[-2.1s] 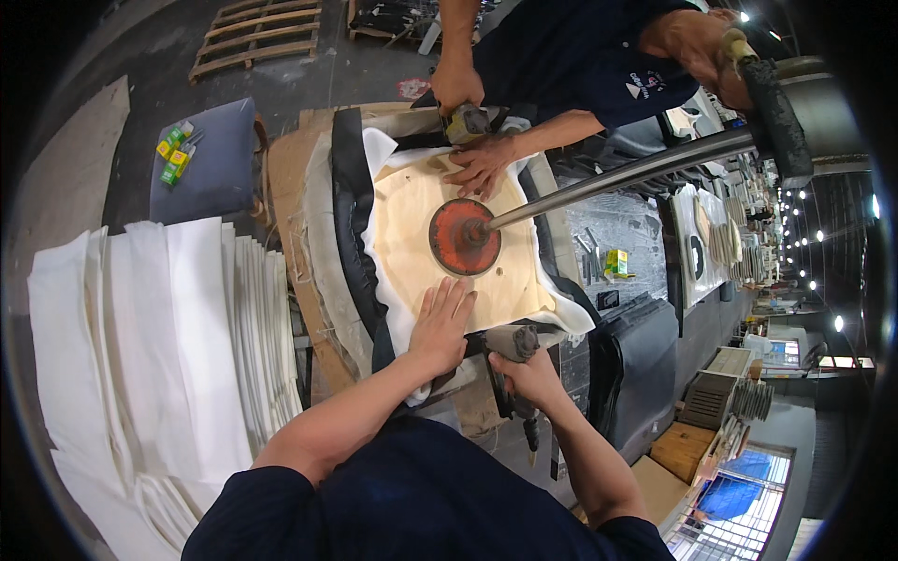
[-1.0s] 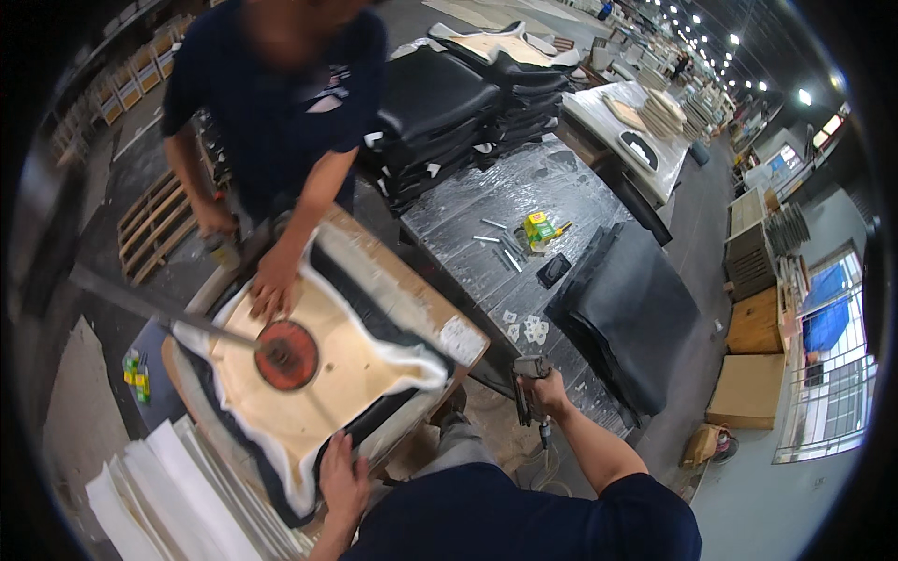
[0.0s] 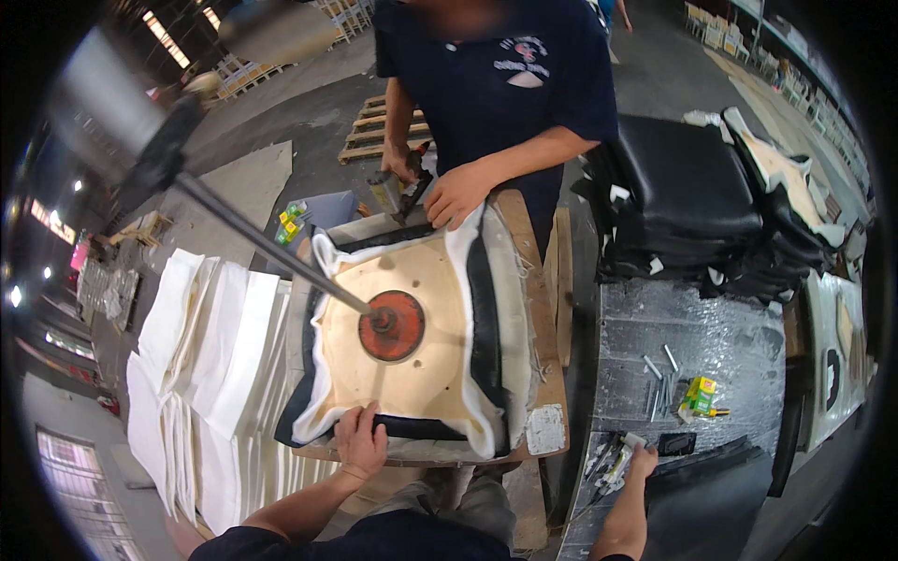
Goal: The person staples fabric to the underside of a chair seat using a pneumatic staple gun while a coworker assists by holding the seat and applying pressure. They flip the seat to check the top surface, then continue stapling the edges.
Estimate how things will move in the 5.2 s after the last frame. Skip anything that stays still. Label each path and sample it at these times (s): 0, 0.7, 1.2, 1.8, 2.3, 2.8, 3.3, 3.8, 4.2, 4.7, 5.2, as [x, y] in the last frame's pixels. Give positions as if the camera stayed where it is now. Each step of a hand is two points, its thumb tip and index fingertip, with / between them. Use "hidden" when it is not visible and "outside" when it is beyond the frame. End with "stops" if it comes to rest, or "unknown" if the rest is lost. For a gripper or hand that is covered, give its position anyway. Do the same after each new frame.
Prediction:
left hand: [383, 426]/[373, 398] [386, 428]/[381, 403] [385, 427]/[383, 404] [374, 426]/[373, 404] [373, 425]/[374, 404] [372, 423]/[372, 403] [364, 444]/[367, 435] [349, 440]/[350, 429] [353, 447]/[354, 429] [359, 458]/[365, 436] [358, 461]/[366, 442]
right hand: [635, 437]/[646, 438] [548, 378]/[567, 372] [542, 377]/[566, 371] [535, 390]/[560, 387] [536, 396]/[560, 393] [535, 402]/[561, 399] [534, 405]/[557, 404] [534, 406]/[557, 404] [534, 410]/[558, 405] [538, 415]/[560, 409] [567, 472]/[580, 473]

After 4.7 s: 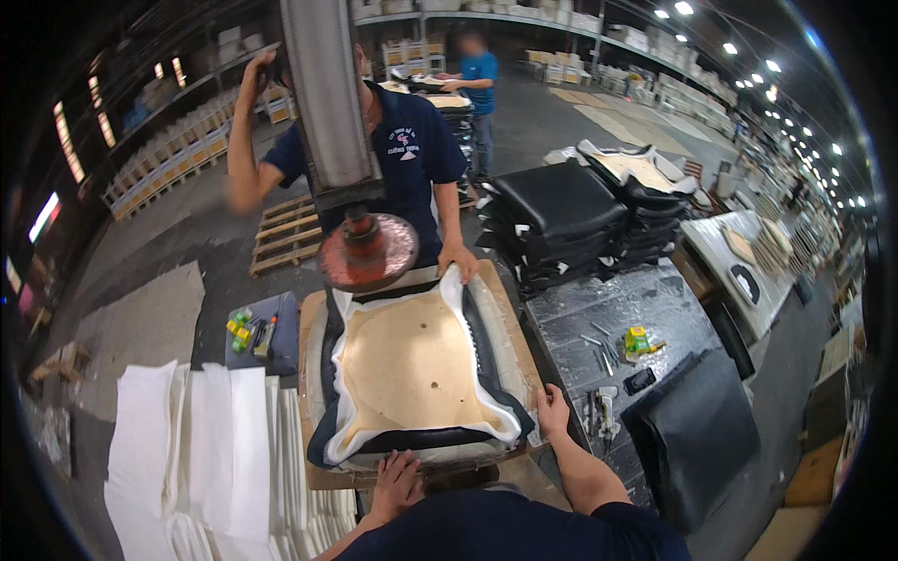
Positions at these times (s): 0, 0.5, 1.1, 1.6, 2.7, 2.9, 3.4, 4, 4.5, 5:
left hand: [424, 480]/[423, 455] [424, 483]/[426, 459] [425, 479]/[428, 456] [415, 438]/[416, 429] [410, 435]/[409, 431] stops
right hand: [538, 388]/[551, 381] [580, 423]/[589, 422] [558, 472]/[566, 475] [516, 387]/[528, 372] [502, 403]/[528, 381] [501, 405]/[527, 383] stops

